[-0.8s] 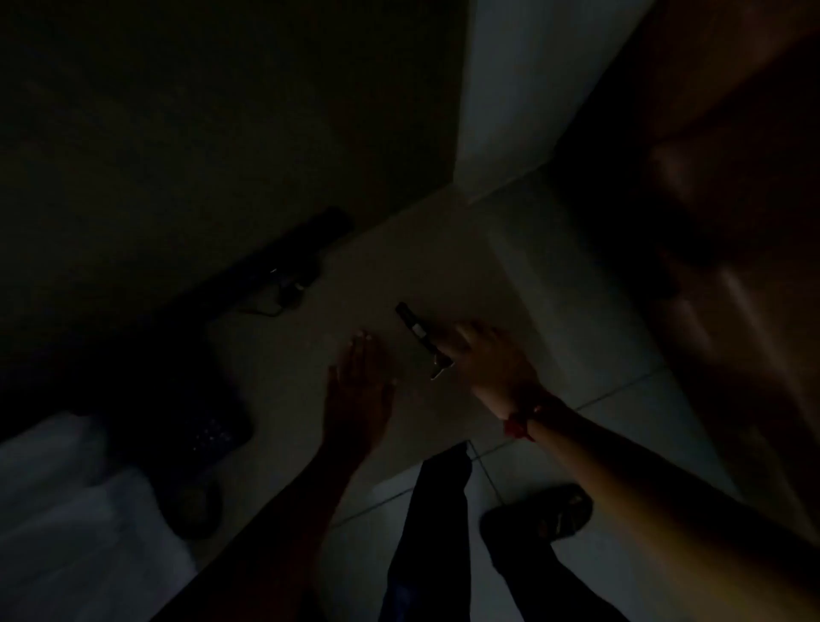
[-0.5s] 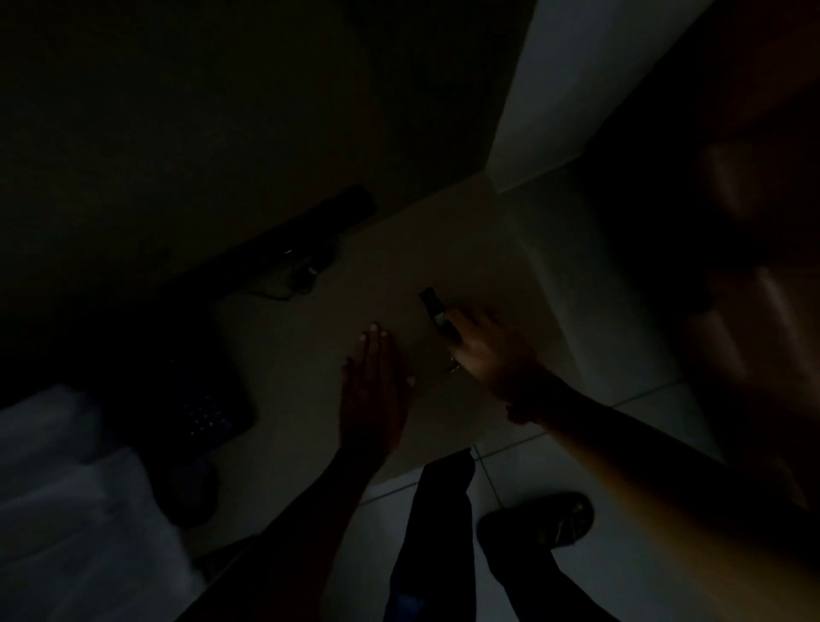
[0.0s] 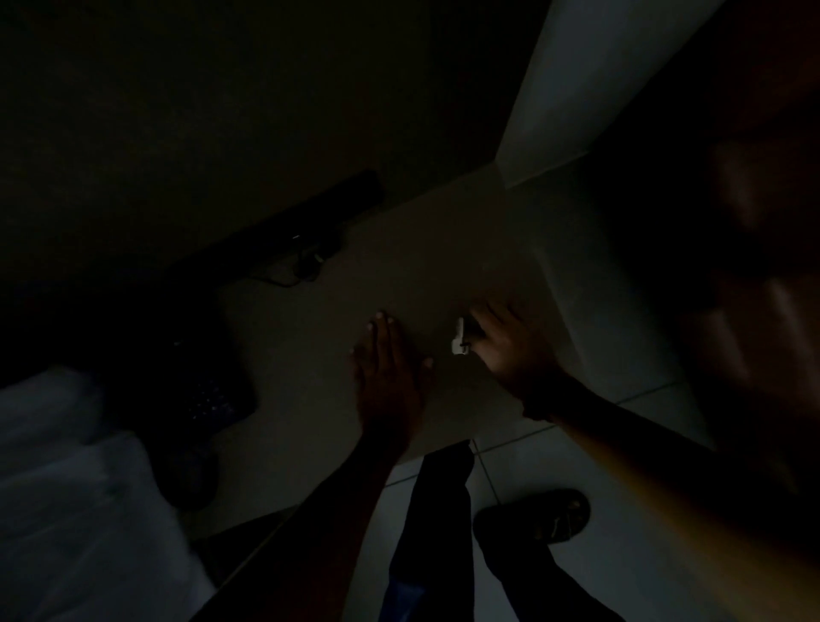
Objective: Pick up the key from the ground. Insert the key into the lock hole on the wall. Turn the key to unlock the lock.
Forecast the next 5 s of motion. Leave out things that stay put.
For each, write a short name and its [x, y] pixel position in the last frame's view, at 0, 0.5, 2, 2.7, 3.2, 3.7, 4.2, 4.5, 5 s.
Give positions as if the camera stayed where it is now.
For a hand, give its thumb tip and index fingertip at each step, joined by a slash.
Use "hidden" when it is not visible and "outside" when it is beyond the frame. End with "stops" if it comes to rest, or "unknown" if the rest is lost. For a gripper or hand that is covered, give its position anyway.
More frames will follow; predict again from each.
silver key with black key tag: [464, 337] [565, 333] hidden hidden hidden hidden hidden hidden hidden
left hand: [426, 359]/[385, 321] [498, 304]/[444, 236] unknown
right hand: [472, 336]/[477, 329] [550, 307]/[572, 328] unknown

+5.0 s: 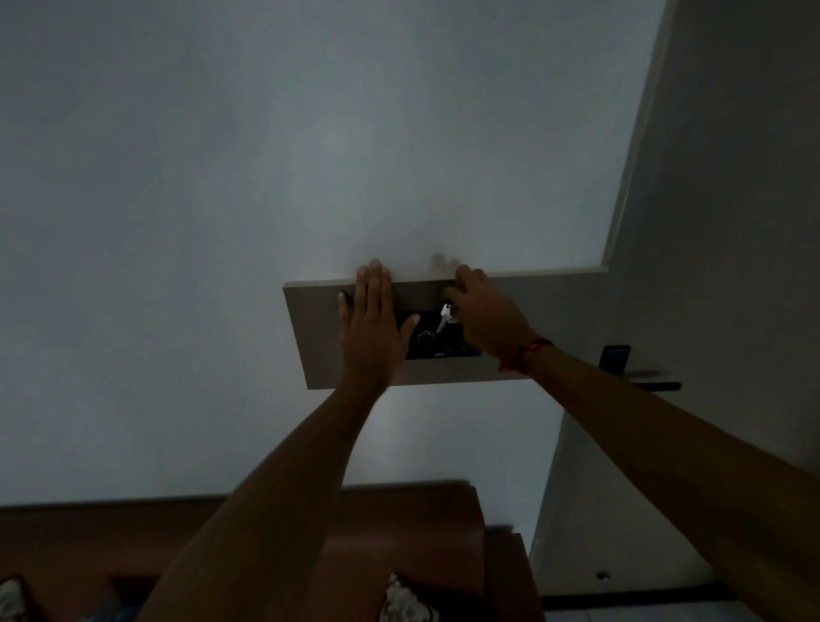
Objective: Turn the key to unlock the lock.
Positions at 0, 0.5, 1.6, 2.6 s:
left hand: [416, 316]/[378, 272] [414, 317]/[379, 272] [416, 319]/[379, 272] [413, 291]/[378, 244]
right hand: [469, 314]/[453, 298] [465, 315]/[453, 311] [470, 310]/[457, 297] [459, 291]/[460, 285]

